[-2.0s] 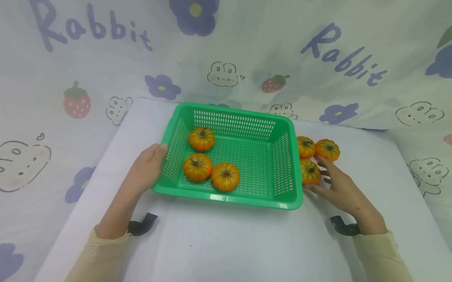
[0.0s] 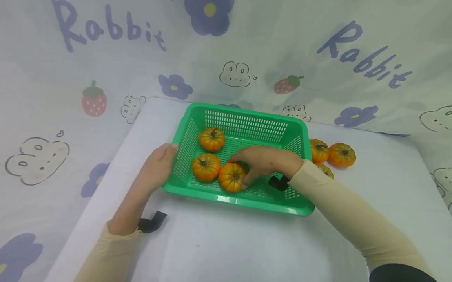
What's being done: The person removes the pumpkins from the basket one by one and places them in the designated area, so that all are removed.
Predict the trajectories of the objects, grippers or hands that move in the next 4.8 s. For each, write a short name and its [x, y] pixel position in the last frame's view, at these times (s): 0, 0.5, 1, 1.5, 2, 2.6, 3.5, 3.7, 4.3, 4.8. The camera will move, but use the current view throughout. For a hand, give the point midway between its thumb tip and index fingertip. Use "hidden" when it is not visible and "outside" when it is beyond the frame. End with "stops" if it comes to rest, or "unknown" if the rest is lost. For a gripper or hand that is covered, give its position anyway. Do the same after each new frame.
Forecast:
small orange pumpkin: [232, 177] [231, 170] [230, 166] [230, 169] [231, 169] [231, 170] [230, 168] [230, 164] [260, 154] [317, 158]
right hand: [230, 176] [229, 170] [228, 164] [227, 165] [228, 165] [227, 165] [226, 161] [226, 157] [261, 149] [323, 154]

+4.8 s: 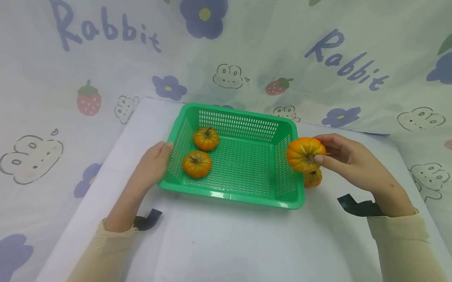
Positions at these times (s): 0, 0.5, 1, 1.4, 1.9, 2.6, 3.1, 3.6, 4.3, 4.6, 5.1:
small orange pumpkin: [306, 154] [339, 159] [339, 165] [338, 168] [337, 171] [334, 175] stops
right hand: [311, 151] [345, 158] [347, 163] [346, 167] [347, 170] [344, 173] [344, 172] [348, 170] [348, 150] [324, 135] [235, 138]

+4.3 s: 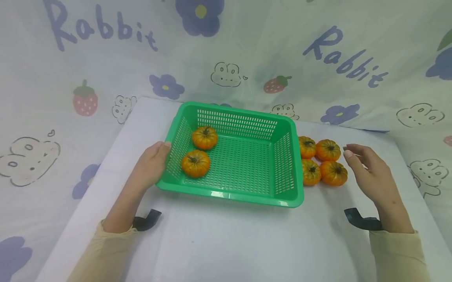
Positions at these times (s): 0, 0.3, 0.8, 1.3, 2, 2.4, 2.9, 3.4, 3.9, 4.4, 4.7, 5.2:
right hand: [347, 148] [323, 133] [233, 137] [187, 155] [192, 162] [193, 162] [194, 164] stops

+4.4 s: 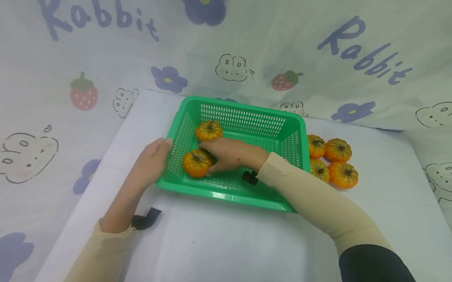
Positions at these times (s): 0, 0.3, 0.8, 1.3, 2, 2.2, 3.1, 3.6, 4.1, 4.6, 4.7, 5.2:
small orange pumpkin: [197, 164] [197, 163] [199, 162] [223, 158] [288, 156] [320, 148] [370, 138] [368, 146] [365, 151] stops
right hand: [197, 163] [197, 163] [199, 161] [224, 158] [293, 157] [325, 150] [375, 140] [375, 149] [370, 154] stops

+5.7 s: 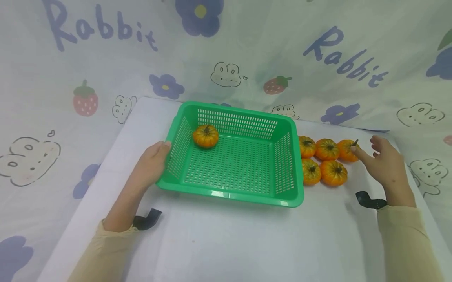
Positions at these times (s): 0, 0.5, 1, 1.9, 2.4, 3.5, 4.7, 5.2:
right hand: [364, 142] [314, 119] [239, 122] [205, 134] [203, 139] [201, 140] [202, 141] [202, 138]

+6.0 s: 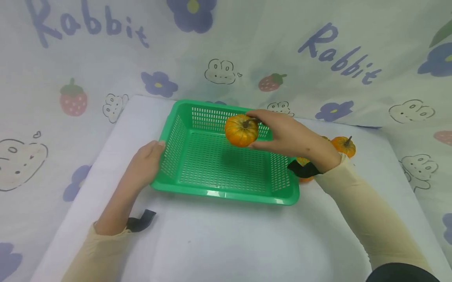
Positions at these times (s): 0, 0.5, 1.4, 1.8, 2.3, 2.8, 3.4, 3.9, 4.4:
small orange pumpkin: [241, 130] [318, 140] [359, 159] [359, 164] [354, 167] stops
right hand: [244, 131] [322, 144] [364, 163] [366, 168] [360, 171] stops

